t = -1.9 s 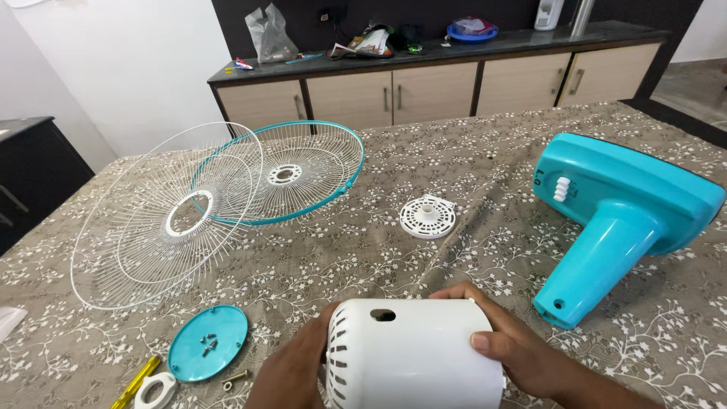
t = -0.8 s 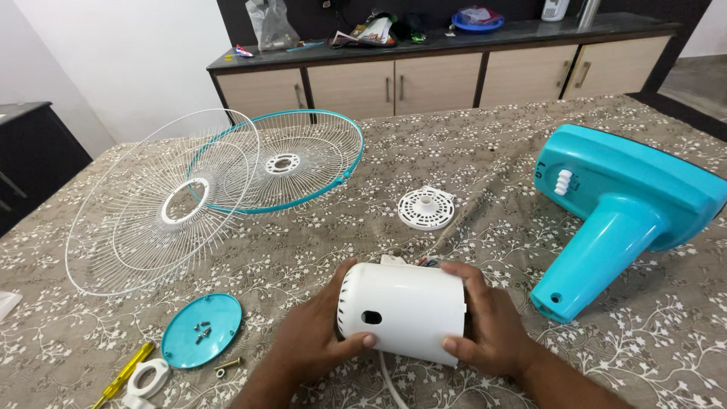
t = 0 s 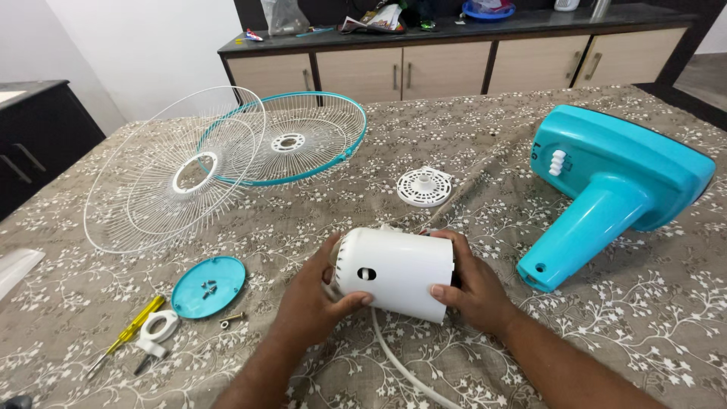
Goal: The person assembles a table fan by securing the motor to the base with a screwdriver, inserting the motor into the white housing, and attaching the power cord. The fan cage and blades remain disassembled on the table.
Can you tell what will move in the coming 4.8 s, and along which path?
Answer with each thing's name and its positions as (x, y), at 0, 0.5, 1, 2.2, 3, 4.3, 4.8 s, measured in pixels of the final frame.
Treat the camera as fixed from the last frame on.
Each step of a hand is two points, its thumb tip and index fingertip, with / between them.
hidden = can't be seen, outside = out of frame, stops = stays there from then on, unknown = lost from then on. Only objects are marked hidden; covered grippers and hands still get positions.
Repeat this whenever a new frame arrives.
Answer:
white fan motor housing with cord: (395, 273) (395, 277) (393, 275) (382, 269) stops
small white oscillation knob: hidden (346, 292) (346, 283) (335, 268) (331, 272) (346, 270) (348, 273)
left hand: (371, 300)/(335, 236) (344, 293)/(346, 273) (351, 288)/(341, 281) (336, 275)/(325, 257) (334, 276)/(318, 259) (357, 280)/(342, 273) (346, 248)/(345, 289)
right hand: (432, 289)/(434, 234) (429, 297)/(434, 240) (427, 288)/(430, 238) (434, 246)/(423, 241) (426, 250)/(417, 246) (410, 279)/(427, 244) (411, 277)/(425, 245)

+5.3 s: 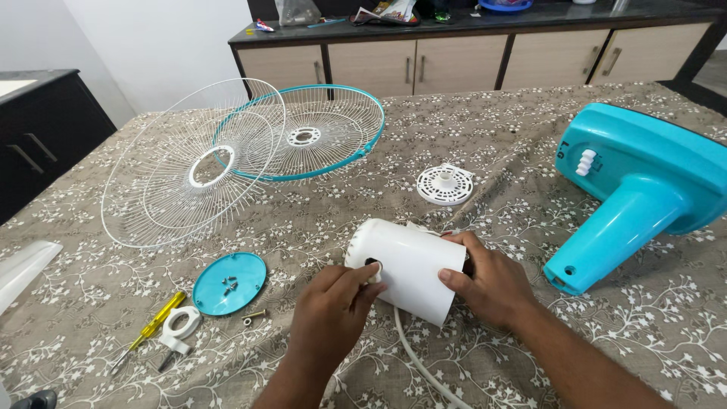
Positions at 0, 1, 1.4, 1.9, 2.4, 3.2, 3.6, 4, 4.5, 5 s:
small white oscillation knob: (376, 275) (378, 273) (379, 274) (380, 275) (378, 271) (388, 275) (392, 274) (394, 274) (393, 269) (388, 277)
left hand: (382, 289)/(372, 270) (383, 281)/(357, 261) (386, 269)/(367, 299) (389, 290)/(368, 305) (385, 283)/(365, 294) (398, 292)/(390, 275) (410, 298)/(405, 270) (423, 283)/(390, 285) (409, 294)/(400, 280) (404, 273)/(376, 294)
right hand: (440, 272)/(448, 241) (443, 273)/(450, 243) (445, 275)/(449, 244) (445, 275)/(449, 244) (445, 276)/(449, 243) (453, 273)/(449, 244) (465, 267)/(449, 249) (463, 269)/(449, 248) (462, 267)/(448, 248) (455, 272)/(446, 248)

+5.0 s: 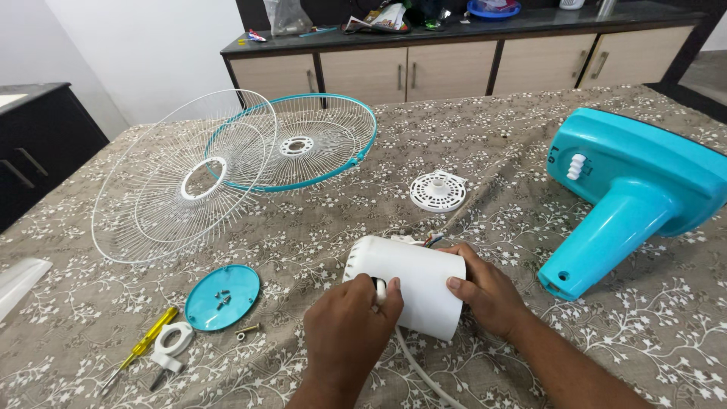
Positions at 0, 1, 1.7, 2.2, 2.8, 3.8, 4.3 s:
small white oscillation knob: (381, 290) (381, 296) (384, 302) (388, 303) (384, 298) (379, 292) (377, 289)
left hand: (397, 285)/(369, 307) (379, 292)/(397, 326) (366, 301)/(397, 307) (382, 291)/(399, 316) (376, 294)/(399, 316) (377, 283)/(357, 305) (405, 300)/(384, 300)

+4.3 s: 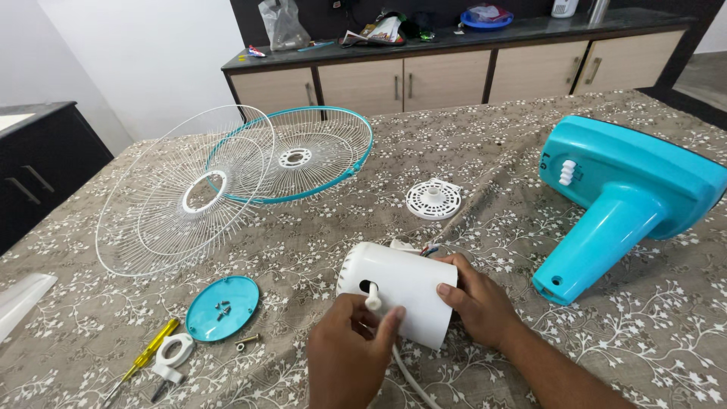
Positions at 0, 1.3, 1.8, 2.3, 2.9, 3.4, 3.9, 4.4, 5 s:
white fan motor housing with cord: (398, 292) (383, 292) (363, 272) (362, 274) (364, 273) (361, 274) stops
small white oscillation knob: (373, 299) hidden hidden (320, 267) (320, 265) (308, 258) (300, 260) (309, 263) (308, 260)
left hand: (400, 310)/(380, 310) (436, 352)/(317, 264) (397, 320)/(309, 235) (392, 328)/(300, 240) (384, 323)/(295, 242) (347, 330)/(318, 239) (343, 328)/(314, 238) (296, 271)/(286, 249) (305, 257)/(309, 263)
right hand: (440, 287)/(436, 267) (442, 263)/(432, 261) (421, 262)/(422, 253) (411, 301)/(414, 328) (433, 283)/(439, 306) (414, 245)/(410, 250) (401, 240)/(403, 257) (409, 239)/(406, 250) (410, 238)/(406, 249)

